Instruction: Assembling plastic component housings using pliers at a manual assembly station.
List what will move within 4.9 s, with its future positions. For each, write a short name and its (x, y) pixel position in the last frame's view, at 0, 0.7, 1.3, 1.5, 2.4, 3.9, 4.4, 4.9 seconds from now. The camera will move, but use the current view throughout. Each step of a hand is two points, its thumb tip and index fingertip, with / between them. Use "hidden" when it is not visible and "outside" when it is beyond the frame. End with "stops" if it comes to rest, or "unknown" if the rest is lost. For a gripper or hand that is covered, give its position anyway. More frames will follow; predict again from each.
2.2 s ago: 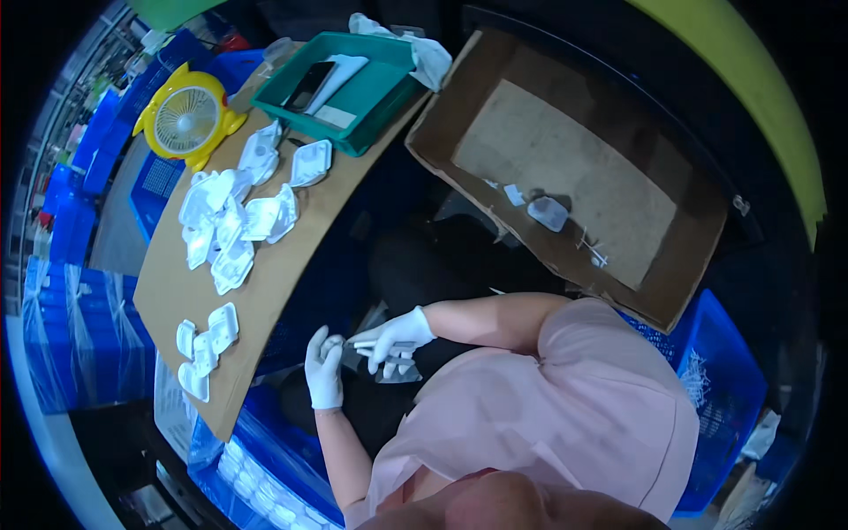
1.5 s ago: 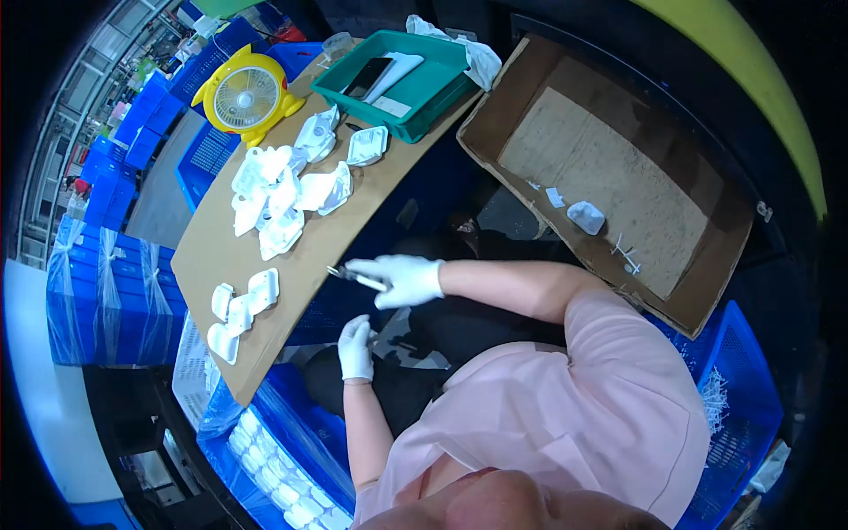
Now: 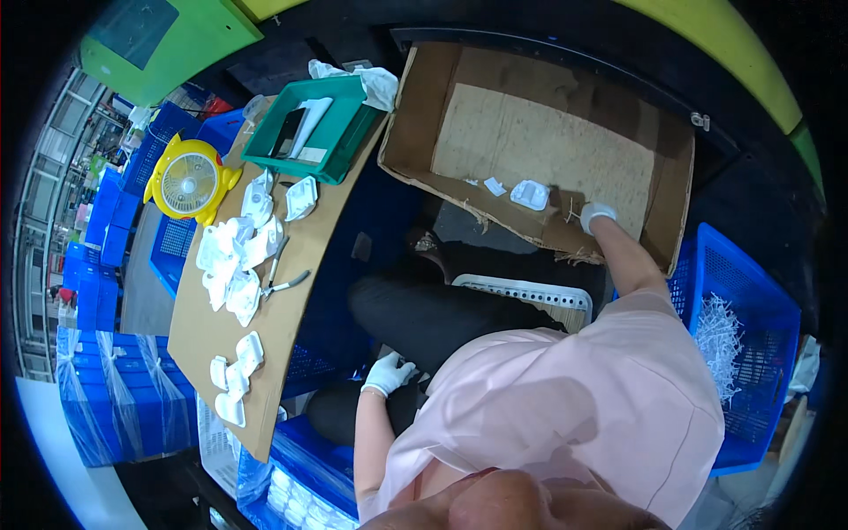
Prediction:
thin white plastic sprue: (574, 213) (800, 253) hidden hidden hidden hidden hidden hidden
small white plastic piece: (494, 187) (494, 187) (494, 187) (494, 187) (494, 187) hidden (322, 86) (172, 470)
white plastic housing: (530, 195) (530, 195) (530, 195) (522, 193) (419, 308) (429, 288) (426, 293) (414, 315)
left hand: (410, 364)/(401, 359) (402, 312)/(395, 306) (396, 331)/(387, 324) (396, 346)/(387, 341) (430, 315)/(427, 308) (434, 297)/(425, 288) (434, 298)/(424, 289) (427, 317)/(424, 311)
right hand: (586, 217)/(588, 214) (786, 252)/(783, 237) (575, 158)/(572, 139) (536, 194)/(530, 179) (436, 302)/(423, 300) (499, 179)/(503, 183) (382, 60)/(368, 49) (225, 441)/(199, 439)

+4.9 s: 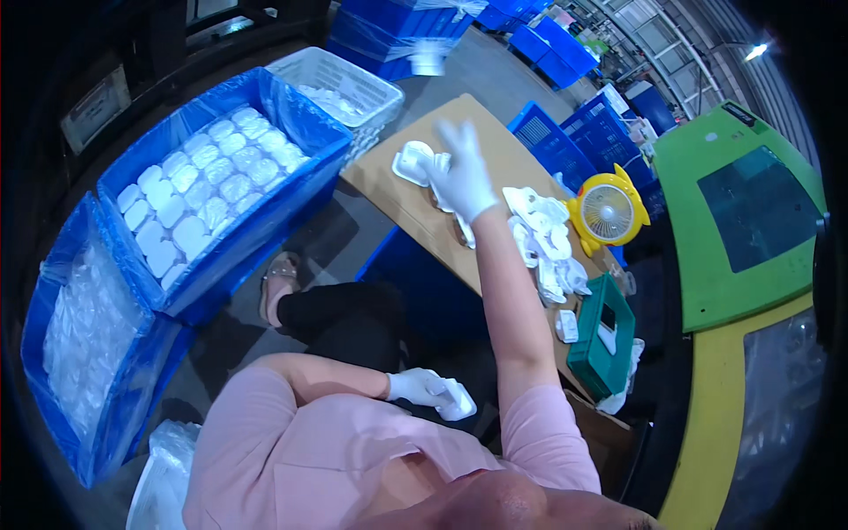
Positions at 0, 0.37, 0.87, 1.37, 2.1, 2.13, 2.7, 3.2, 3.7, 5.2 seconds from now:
white plastic housing: (456, 400) (445, 371) (419, 364) (357, 336) (329, 351) (330, 350) (321, 355) (270, 319) (230, 355) (246, 372)
white plastic housing: (466, 232) (466, 232) (462, 221) (476, 213) (353, 325) (355, 324) (345, 342) (288, 322) (241, 340) (257, 353)
white plastic housing: (441, 192) (441, 192) (441, 192) (441, 192) (441, 192) (441, 192) (430, 189) (309, 292) (264, 327) (279, 342)
white plastic housing: (441, 163) (441, 163) (441, 163) (441, 163) (441, 163) (441, 163) (441, 163) (441, 163) (454, 159) (458, 184)
left hand: (442, 404)/(444, 398) (437, 376)/(439, 374) (415, 368)/(415, 364) (355, 346)/(360, 326) (347, 358)/(353, 344) (346, 353)/(354, 339) (329, 352)/(337, 332) (311, 324)/(300, 307) (272, 355)/(257, 331) (244, 373)/(253, 346)
right hand: (425, 163)/(440, 127) (456, 277)/(456, 255) (454, 224)/(469, 214) (475, 214)/(480, 202) (350, 333)/(342, 322) (354, 332)/(346, 320) (420, 195)/(436, 184) (314, 297)/(301, 288) (428, 184)/(435, 176) (454, 177)/(448, 169)

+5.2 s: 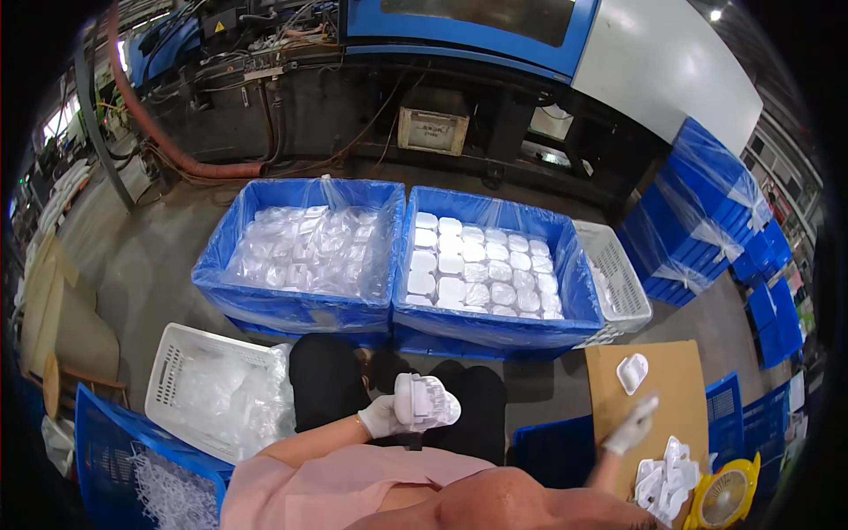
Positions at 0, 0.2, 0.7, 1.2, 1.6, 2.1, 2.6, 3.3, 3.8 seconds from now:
white plastic housing: (408, 399) (402, 391) (407, 399) (431, 408) (432, 406) (435, 404) (440, 406) (469, 285) hidden
white plastic housing: (427, 399) (422, 387) (426, 395) (452, 406) (453, 404) (455, 402) (459, 405) hidden hidden
white plastic housing: (645, 408) (504, 394) (435, 430) (438, 434) (439, 433) (438, 432) (436, 436) (476, 330) hidden
white plastic housing: (632, 372) (632, 372) (632, 372) (637, 367) (628, 364) (626, 367) (637, 367) (429, 225) (347, 291)
left hand: (407, 398)/(429, 392) (406, 382)/(423, 374) (406, 397)/(427, 393) (429, 410)/(443, 409) (428, 408)/(441, 408) (428, 408)/(441, 408) (432, 409)/(446, 409) (457, 294)/(470, 299) (501, 318)/(512, 321)
right hand: (647, 400)/(647, 392) (517, 402)/(509, 407) (471, 403)/(471, 405) (622, 361)/(633, 356) (633, 360)/(640, 361) (637, 361)/(649, 370) (640, 361)/(655, 360) (456, 220)/(457, 224) (353, 294)/(359, 298)

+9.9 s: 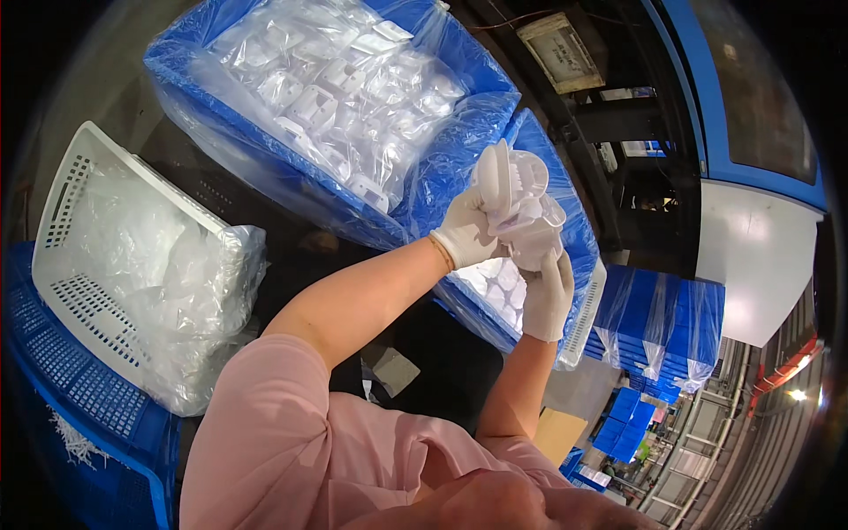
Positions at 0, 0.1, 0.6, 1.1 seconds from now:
white plastic housing: (494, 179) (495, 178) (495, 174) (517, 189)
white plastic housing: (526, 176) (526, 176) (523, 173) (551, 189)
white plastic housing: (535, 238) (536, 239) (569, 237) (423, 132)
left hand: (503, 208)/(519, 194) (510, 221)/(524, 203) (488, 188)/(504, 180) (511, 206)/(536, 197)
right hand: (549, 250)/(541, 236) (554, 247)/(542, 234) (563, 254)/(565, 250) (436, 155)/(437, 140)

